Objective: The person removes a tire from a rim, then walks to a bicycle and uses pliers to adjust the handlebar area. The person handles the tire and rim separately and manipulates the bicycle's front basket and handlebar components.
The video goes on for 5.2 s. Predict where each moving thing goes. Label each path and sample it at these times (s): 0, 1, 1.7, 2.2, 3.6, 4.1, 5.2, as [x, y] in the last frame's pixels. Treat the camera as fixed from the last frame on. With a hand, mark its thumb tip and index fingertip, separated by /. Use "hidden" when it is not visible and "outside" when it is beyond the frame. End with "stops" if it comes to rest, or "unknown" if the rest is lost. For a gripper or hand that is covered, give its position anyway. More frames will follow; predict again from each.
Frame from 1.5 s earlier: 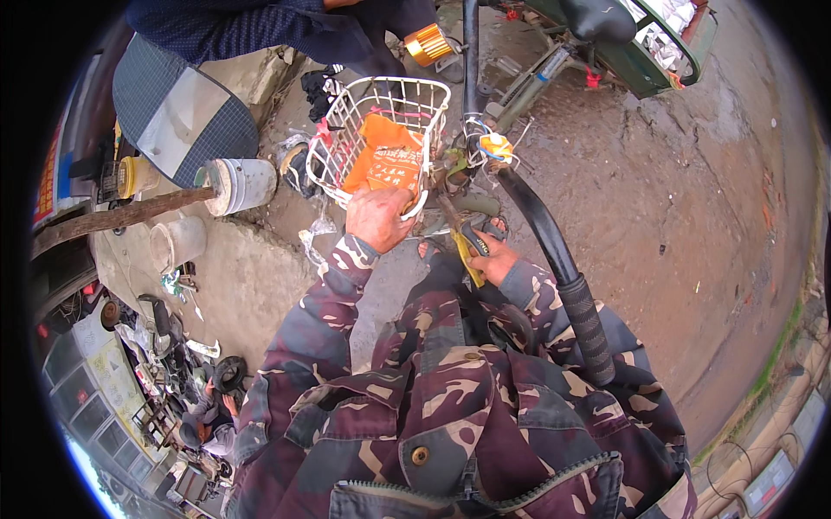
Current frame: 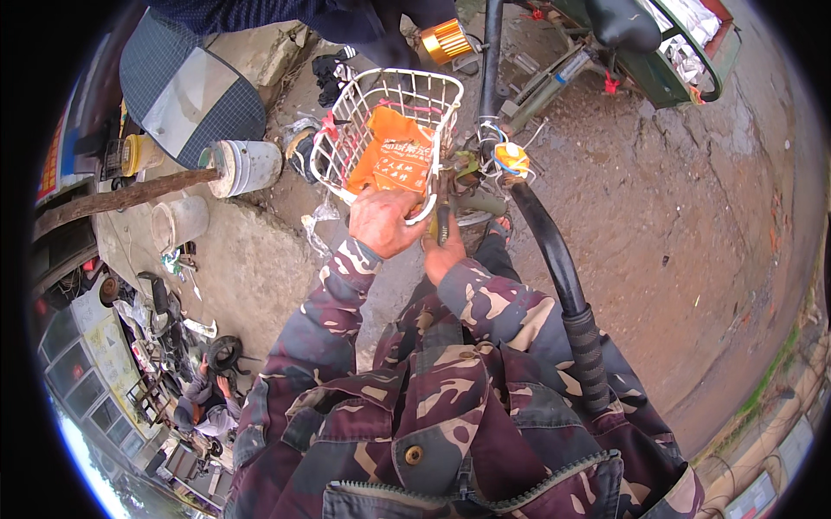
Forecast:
yellow and black pliers: [443, 215] [447, 217] [446, 219] [451, 219] [451, 224] [452, 229] [462, 215]
left hand: [427, 215]/[418, 207] [426, 215]/[414, 205] [423, 216]/[411, 204] [423, 215]/[410, 205] [414, 218]/[409, 203] [414, 219]/[408, 204] [462, 250]/[455, 241]
right hand: [424, 234]/[445, 209] [428, 241]/[458, 221] [432, 245]/[459, 222] [442, 239]/[451, 224] [448, 246]/[445, 228] [454, 242]/[441, 233] [468, 244]/[494, 220]

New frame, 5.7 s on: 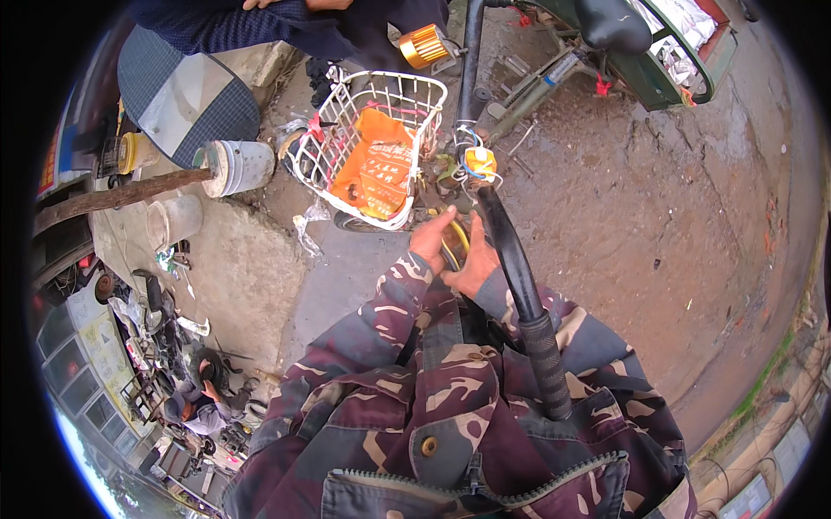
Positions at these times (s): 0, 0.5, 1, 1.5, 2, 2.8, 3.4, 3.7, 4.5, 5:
yellow and black pliers: [452, 237] [437, 238] [449, 234] [444, 239] [445, 240] [441, 219] [507, 279] [471, 286] [349, 294] [389, 266]
black tricycle handlebar: [480, 179] [480, 179] [480, 179] [480, 179] [480, 179] [469, 181] [468, 163] [484, 162] [477, 173] [477, 173]
left hand: [450, 209]/[462, 214] [425, 210]/[450, 221] [450, 210]/[453, 219] [426, 205]/[451, 214] [442, 201]/[450, 211] [423, 208]/[404, 183] [410, 187]/[398, 178] [416, 209]/[407, 191] [269, 226]/[278, 219] [369, 266]/[385, 249]
right hand: [452, 254]/[481, 224] [433, 250]/[423, 259] [434, 270]/[458, 253] [447, 275]/[441, 273] [437, 272]/[459, 244] [438, 249]/[460, 228] [497, 315]/[499, 301] [468, 331]/[464, 312] [368, 338]/[355, 319] [395, 301]/[391, 273]

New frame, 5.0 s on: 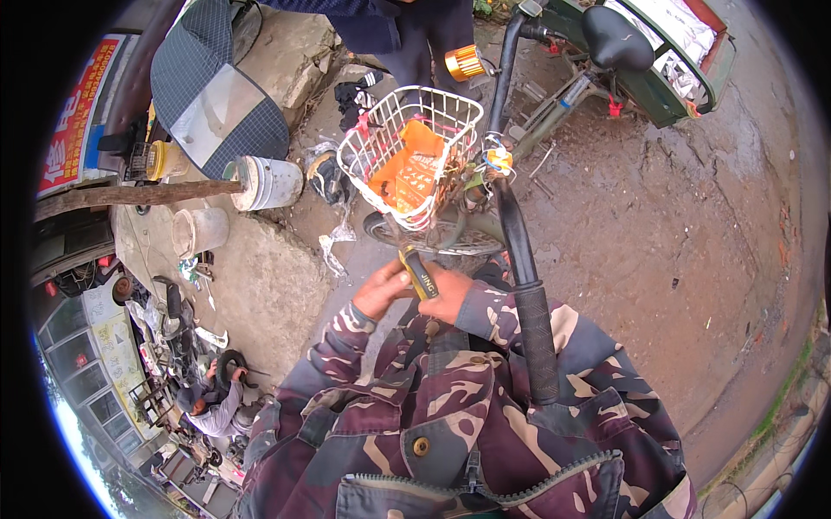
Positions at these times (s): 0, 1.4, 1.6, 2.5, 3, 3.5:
yellow and black pliers: [415, 270] [394, 210] [398, 212] [426, 210] [431, 219] [422, 221]
white wire basket: [410, 156] [406, 190] [404, 196] [409, 217] stops
black tricycle handlebar: [499, 175] [539, 180] [546, 180] [549, 187] stops
left hand: [397, 268]/[412, 256] [385, 241]/[386, 218] [388, 240]/[393, 220] [409, 235]/[418, 224] [420, 241]/[413, 230] [404, 245]/[404, 227]
right hand: [421, 302]/[418, 277] [657, 307]/[670, 285] [665, 298]/[676, 280] [672, 285]/[679, 269] [673, 284]/[681, 273] [674, 282]/[681, 266]

